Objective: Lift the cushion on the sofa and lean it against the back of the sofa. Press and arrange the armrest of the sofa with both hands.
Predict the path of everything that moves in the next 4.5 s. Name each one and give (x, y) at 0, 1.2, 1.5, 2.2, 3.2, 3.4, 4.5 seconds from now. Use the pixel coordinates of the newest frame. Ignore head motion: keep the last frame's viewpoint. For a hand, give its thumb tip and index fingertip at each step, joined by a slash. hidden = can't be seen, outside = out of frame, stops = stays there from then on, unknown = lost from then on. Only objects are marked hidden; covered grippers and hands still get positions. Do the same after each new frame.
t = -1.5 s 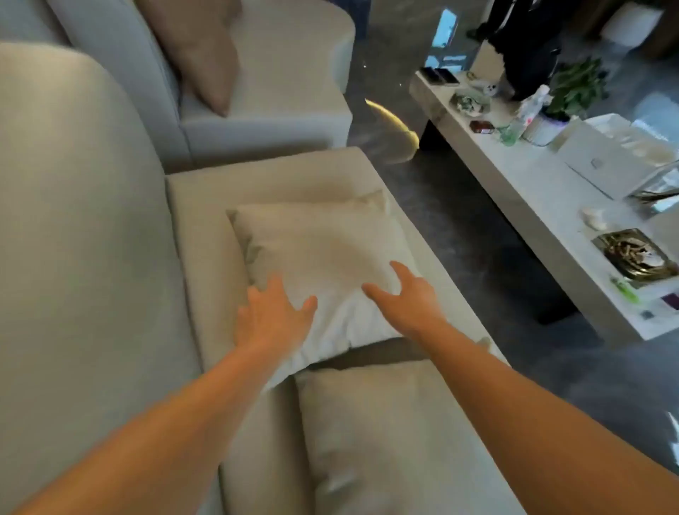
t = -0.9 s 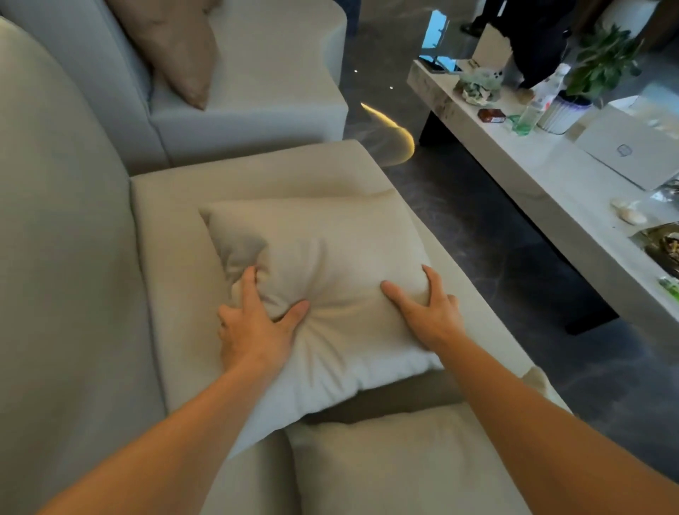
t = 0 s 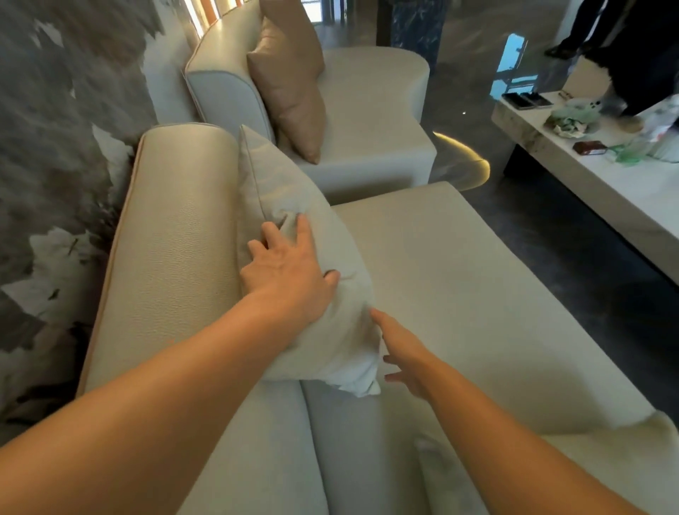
light grey square cushion: (573, 478) outside outside hidden hidden hidden hidden
cream sofa section with curved armrest: (435, 361) (435, 361) (435, 361) (435, 361) (532, 498) (533, 501) (522, 467)
left hand: (337, 269)/(300, 214) outside outside unknown
right hand: (374, 307)/(370, 313) outside outside outside unknown

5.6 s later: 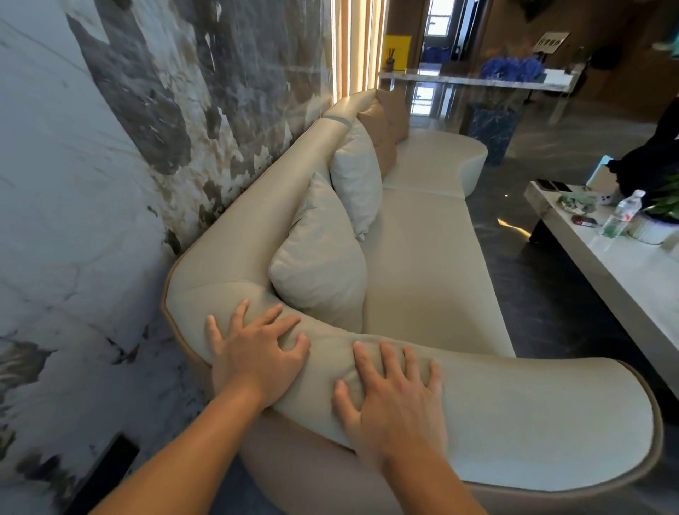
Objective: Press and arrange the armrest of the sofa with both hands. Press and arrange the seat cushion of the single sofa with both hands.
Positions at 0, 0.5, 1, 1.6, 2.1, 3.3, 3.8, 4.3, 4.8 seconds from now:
cream sofa section with curved armrest: (408, 287) (419, 284) (416, 285) (416, 286) (415, 286) outside stops
left hand: (306, 330)/(300, 311) (352, 337)/(334, 338) (491, 387)/(443, 357) (459, 392)/(419, 370) (447, 392)/(409, 371) unknown
right hand: (337, 383)/(356, 339) (481, 359)/(485, 352) (543, 371)/(564, 369) (559, 367)/(600, 384) (556, 375)/(596, 382) unknown

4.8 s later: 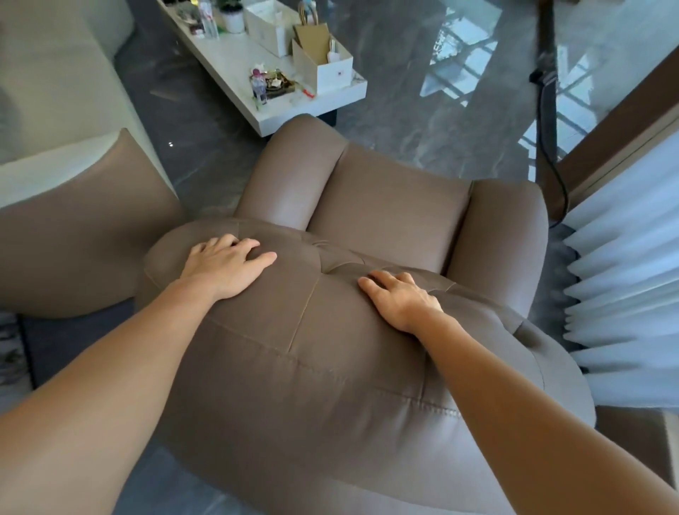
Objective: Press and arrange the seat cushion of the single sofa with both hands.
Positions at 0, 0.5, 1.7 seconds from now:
brown leather armchair: (355, 276) (413, 289) (553, 291)
left hand: (273, 253)/(258, 243) (319, 286)/(293, 278) (496, 330)/(445, 333)
right hand: (362, 274)/(369, 271) (414, 293)/(410, 285) (585, 275)/(558, 276)

